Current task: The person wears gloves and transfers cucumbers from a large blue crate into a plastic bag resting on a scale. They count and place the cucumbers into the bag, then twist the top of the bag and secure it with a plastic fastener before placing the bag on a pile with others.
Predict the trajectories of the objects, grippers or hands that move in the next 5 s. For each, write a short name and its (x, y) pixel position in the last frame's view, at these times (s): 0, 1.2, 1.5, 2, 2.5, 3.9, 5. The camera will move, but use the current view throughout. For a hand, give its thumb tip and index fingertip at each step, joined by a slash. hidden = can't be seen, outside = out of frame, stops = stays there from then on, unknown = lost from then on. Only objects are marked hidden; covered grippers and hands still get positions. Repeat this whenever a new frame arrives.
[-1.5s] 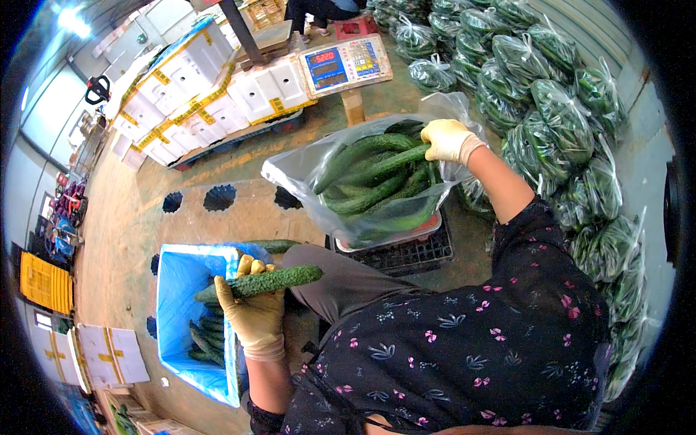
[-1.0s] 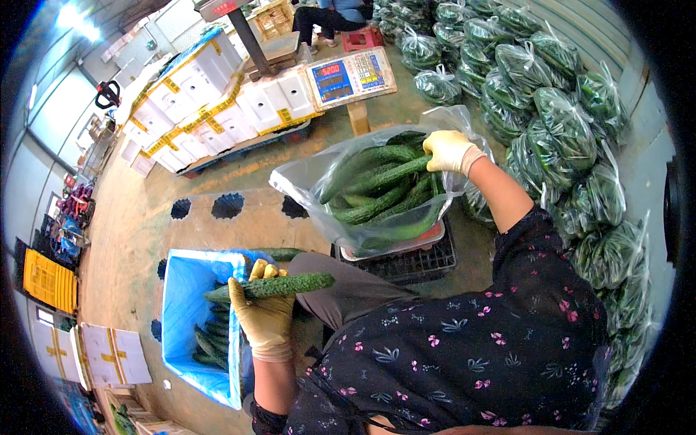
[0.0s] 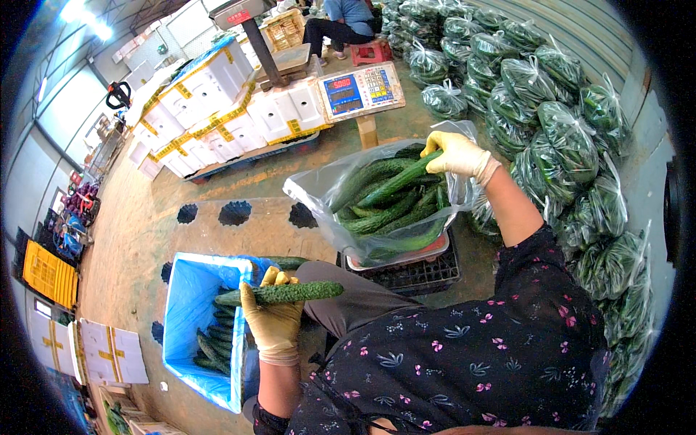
bumpy dark green cucumber: (281, 294) (289, 296) (289, 298) (290, 298) (290, 302) (243, 300) (303, 249)
slender green cucumber: (400, 179) (390, 196) stops
bumpy dark green cucumber: (384, 216) (384, 216) (379, 221) (393, 132) (381, 161) (237, 290) (303, 227)
left hand: (237, 285)/(273, 270) (244, 286)/(283, 272) (244, 289)/(281, 274) (250, 288)/(283, 273) (264, 293)/(286, 275) (229, 311)/(243, 291) (275, 334)/(285, 325)
right hand: (432, 169)/(431, 155) (420, 215)/(416, 208) (420, 227)/(415, 216) (412, 166)/(407, 155) (401, 157)/(377, 171) (274, 314)/(254, 278) (319, 249)/(323, 228)

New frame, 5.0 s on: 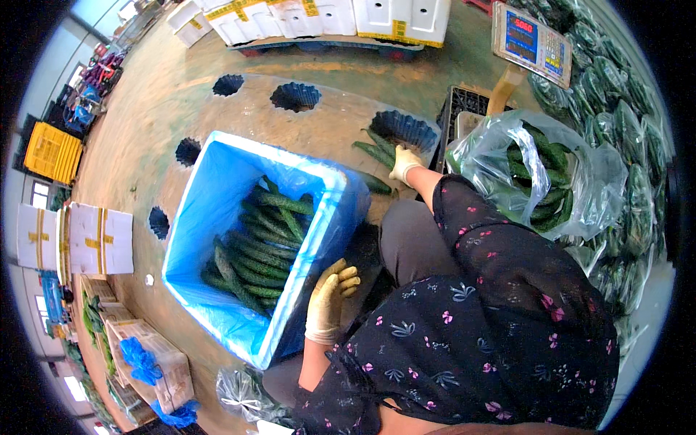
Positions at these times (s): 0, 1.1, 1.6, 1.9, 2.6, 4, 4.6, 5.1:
clear plastic bag of cucumbers: (538, 179) (538, 179) (564, 184) (572, 187) (582, 188) (583, 194) (551, 195) (526, 182)
bumpy dark green cucumber: (383, 142) (410, 168) (410, 168) (410, 168) (410, 168) (410, 168) hidden hidden
left hand: (334, 275)/(343, 262) (477, 228)/(447, 183) (501, 58)/(510, 86) (515, 23)/(524, 46) (530, 63)/(536, 77) (571, 103)/(560, 103) (551, 152)/(553, 111) (533, 91)/(534, 117)
right hand: (392, 174)/(402, 151) (611, 206)/(632, 171) (638, 115)/(627, 96) (645, 112)/(637, 95) (643, 134)/(635, 112) (637, 133)/(631, 106) (562, 126)/(556, 120) (488, 156)/(481, 152)

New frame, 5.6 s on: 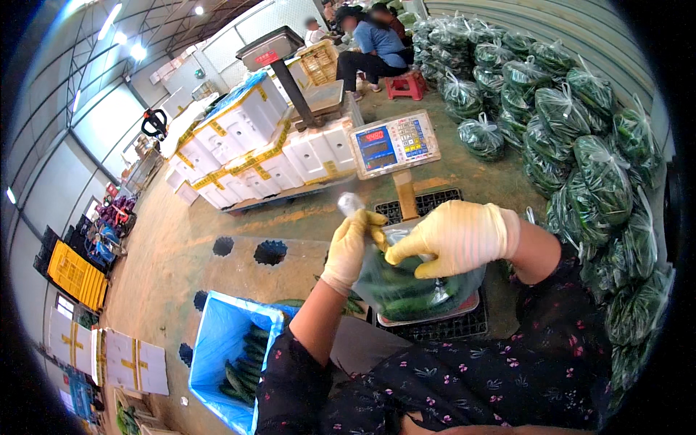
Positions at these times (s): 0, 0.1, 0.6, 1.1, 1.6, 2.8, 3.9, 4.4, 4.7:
clear plastic bag of cucumbers: (419, 274) (425, 279) (425, 280) (427, 280) (428, 279) (428, 271) (438, 272) (436, 275) (432, 279)
left hand: (361, 209)/(382, 219) (392, 205)/(406, 214) (427, 248)/(431, 235) (423, 236)/(430, 239) (418, 231)/(421, 222) (377, 206)/(384, 236) (403, 234)/(405, 244) (402, 252)/(407, 250) (417, 252)/(426, 237)
right hand: (419, 274)/(403, 265) (426, 280)/(416, 274) (387, 237)/(375, 229) (432, 244)/(427, 233) (404, 208)/(401, 218) (431, 170)/(436, 176) (390, 251)/(397, 237) (430, 247)/(429, 237) (459, 216)/(444, 213)

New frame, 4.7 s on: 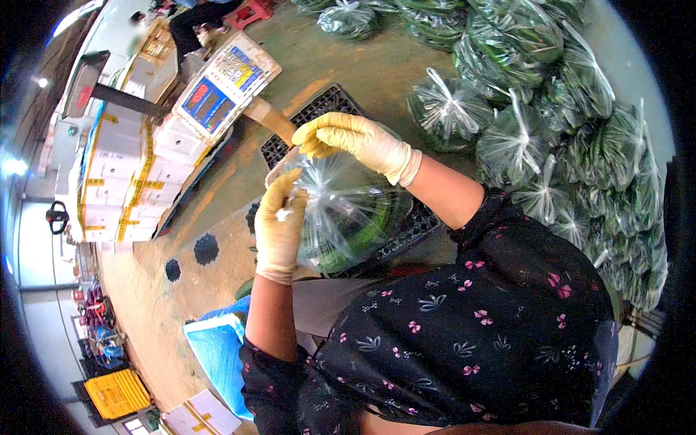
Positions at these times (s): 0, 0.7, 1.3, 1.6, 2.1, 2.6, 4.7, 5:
clear plastic bag of cucumbers: (340, 209) (339, 201) (297, 150) stops
left hand: (300, 197)/(299, 175) (291, 222)/(281, 234) (274, 247)/(274, 251) (273, 253)/(275, 253) (294, 265)/(295, 261) (278, 293)/(283, 286) (257, 310)/(241, 307) (260, 311)/(234, 303)
right hand: (319, 134)/(301, 140) (278, 161)/(276, 158) (504, 128)/(508, 117) (506, 160)/(516, 130) (347, 148)/(323, 120) (376, 135)/(369, 112) (401, 183)/(409, 194) (430, 172)/(436, 180)

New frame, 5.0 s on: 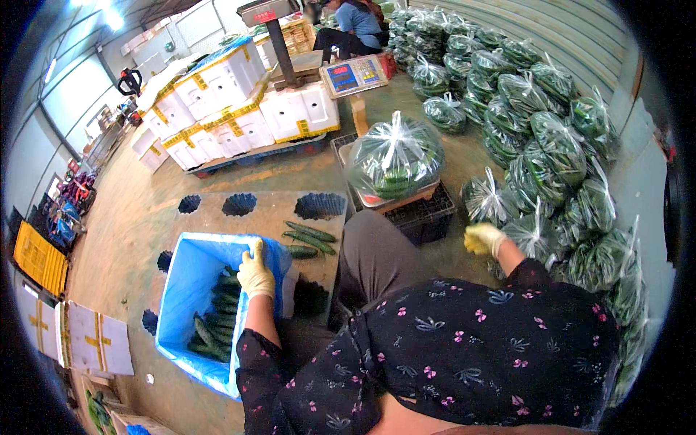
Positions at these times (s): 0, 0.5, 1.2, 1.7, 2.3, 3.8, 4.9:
left hand: (273, 264)/(258, 240) (267, 260)/(249, 245) (258, 281)/(238, 272) stops
right hand: (468, 229)/(468, 238) (416, 141)/(419, 137) (393, 130)/(402, 115) (392, 136)/(402, 120) stops

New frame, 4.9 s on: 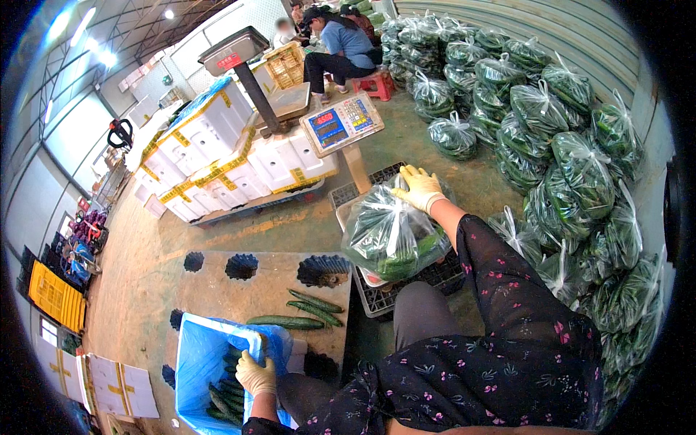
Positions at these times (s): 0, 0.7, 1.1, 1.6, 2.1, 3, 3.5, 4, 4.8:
clear plastic bag of cucumbers: (395, 229) (395, 229) (395, 229) (395, 229) (395, 229) (399, 228) (399, 226) (399, 227) (418, 228)
left hand: (267, 361)/(245, 355) (266, 361)/(245, 354) (266, 361)/(245, 354) (266, 360)/(245, 355) (267, 359)/(247, 356) (265, 363)/(243, 355) (263, 364)/(241, 356) (264, 364)/(243, 357) (251, 365)/(242, 358)
right hand: (393, 192)/(404, 168) (393, 192)/(404, 167) (394, 192)/(404, 168) (393, 192)/(404, 168) (392, 192)/(402, 169) (403, 214)/(391, 207) (395, 214)/(395, 213) (396, 219)/(393, 213) (405, 210)/(404, 204)

